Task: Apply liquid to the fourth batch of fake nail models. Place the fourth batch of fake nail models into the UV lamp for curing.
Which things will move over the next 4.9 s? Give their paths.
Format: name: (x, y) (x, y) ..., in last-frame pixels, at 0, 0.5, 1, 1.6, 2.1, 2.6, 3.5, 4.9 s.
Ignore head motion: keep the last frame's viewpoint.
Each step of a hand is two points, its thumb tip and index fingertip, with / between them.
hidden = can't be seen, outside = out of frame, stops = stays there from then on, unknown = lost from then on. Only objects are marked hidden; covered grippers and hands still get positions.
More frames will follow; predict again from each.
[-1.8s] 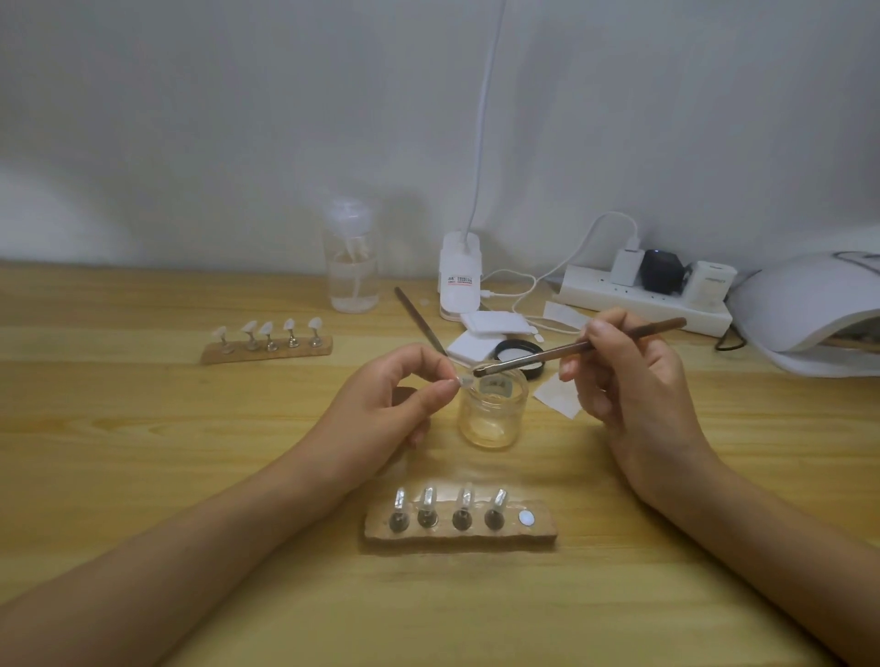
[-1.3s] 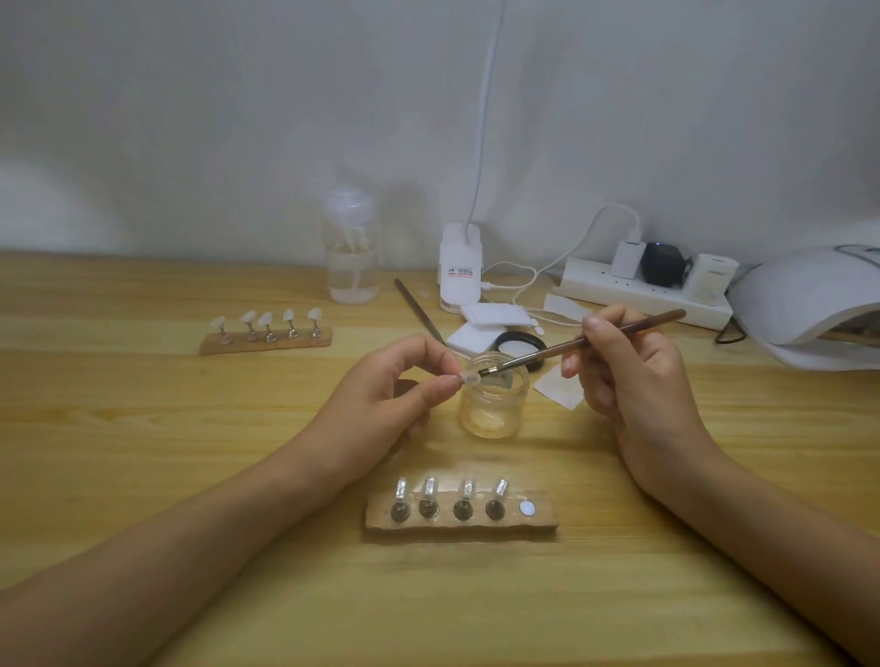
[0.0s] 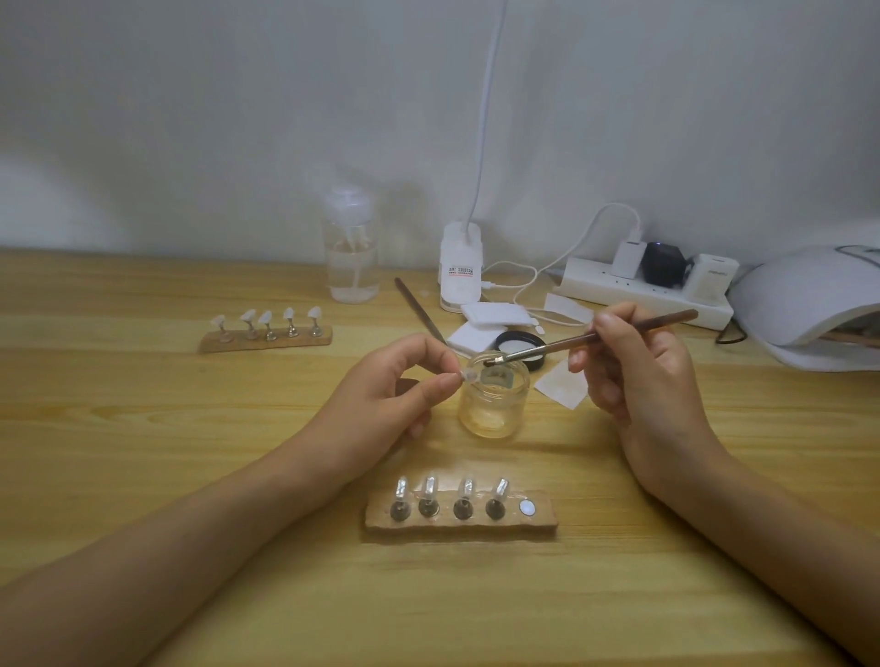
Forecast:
brown nail brush: (590, 337) (636, 330) (664, 325) (629, 447) (643, 447) stops
fake nail on metal peg: (469, 374) (467, 375) (469, 375) (469, 365) (457, 368) (503, 403) (673, 475) (871, 387)
wooden rack of glossy fake nails: (461, 510) (461, 510) (461, 510) (461, 510) (461, 510) (461, 510) (461, 510) (792, 392)
wooden rack of fake nails: hidden hidden (871, 341) (871, 341) (871, 341) (871, 341) (871, 341) outside
left hand: (460, 376)/(457, 380) (459, 373)/(456, 379) (460, 374)/(458, 381) (462, 369)/(461, 365) (456, 365)/(444, 352) (442, 332)/(434, 362) (455, 341)/(431, 420) (763, 385)/(751, 366)
right hand: (596, 309)/(595, 328) (636, 303)/(645, 322) (651, 317)/(652, 318) (641, 444)/(593, 431) (454, 387)/(463, 363) (499, 423)/(505, 412) (651, 507)/(641, 467) outside

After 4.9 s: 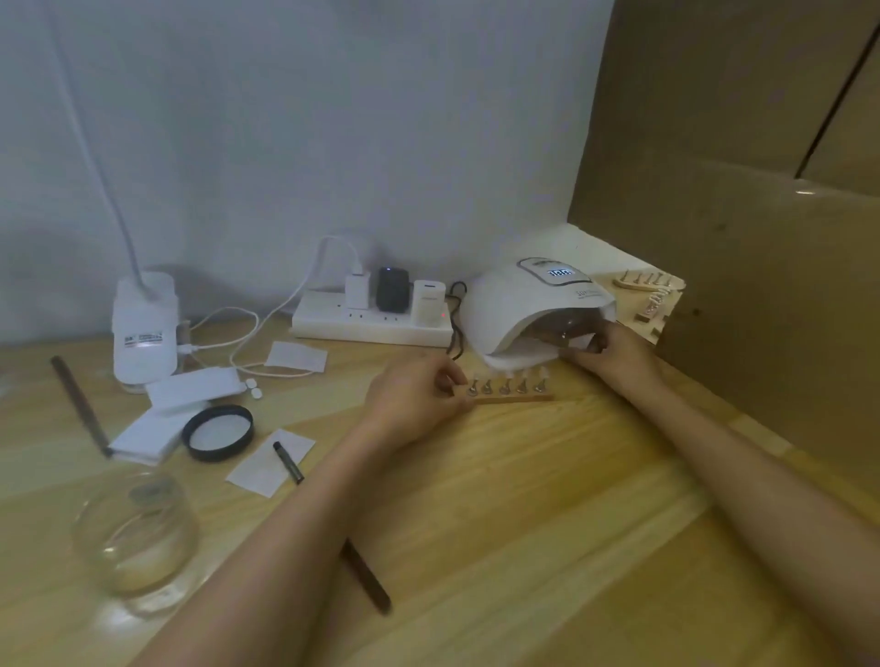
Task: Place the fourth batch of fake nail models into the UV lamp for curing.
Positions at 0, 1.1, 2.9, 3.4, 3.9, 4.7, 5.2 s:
wooden rack of glossy fake nails: (503, 392) (502, 391) hidden (550, 335) stops
wooden rack of fake nails: (583, 341) (648, 330) (650, 314) (650, 314) (650, 314) hidden hidden
right hand: (558, 347)/(571, 338) (619, 351)/(645, 375) unknown

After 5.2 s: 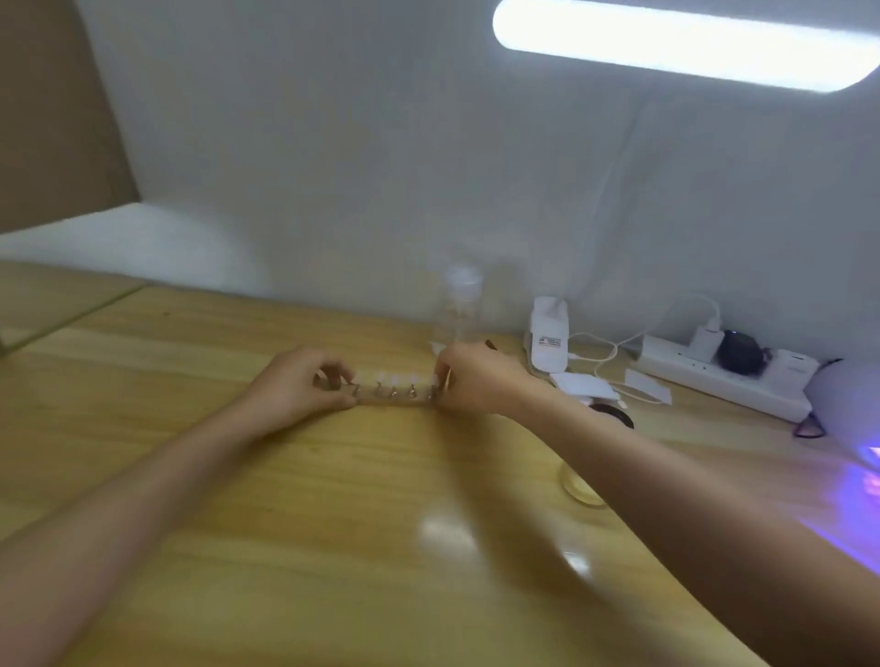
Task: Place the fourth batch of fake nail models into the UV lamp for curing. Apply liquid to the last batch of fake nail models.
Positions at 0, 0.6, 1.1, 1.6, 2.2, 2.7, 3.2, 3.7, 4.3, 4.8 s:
brown nail brush: (728, 540) (728, 540) (728, 540) (758, 510) (666, 420) (678, 418) (687, 432) stops
wooden rack of frosted fake nails: (395, 395) (603, 565) stops
fake nail on metal peg: hidden (555, 548) (573, 545) (566, 549) (569, 401) (562, 423) (572, 436) stops
left hand: (353, 403)/(353, 382) (559, 566)/(552, 536) (575, 556)/(575, 545) (561, 556)/(561, 555) (575, 412)/(565, 402) (553, 432)/(556, 429) (565, 444)/(562, 440) stops
right hand: (435, 395)/(434, 385) (760, 534)/(745, 529) (763, 522)/(754, 540) (743, 481)/(735, 494) (655, 415)/(661, 417) (676, 414)/(664, 413) (681, 416)/(705, 436) (678, 415)/(701, 437) (678, 416)/(697, 436) (681, 419)/(694, 435)

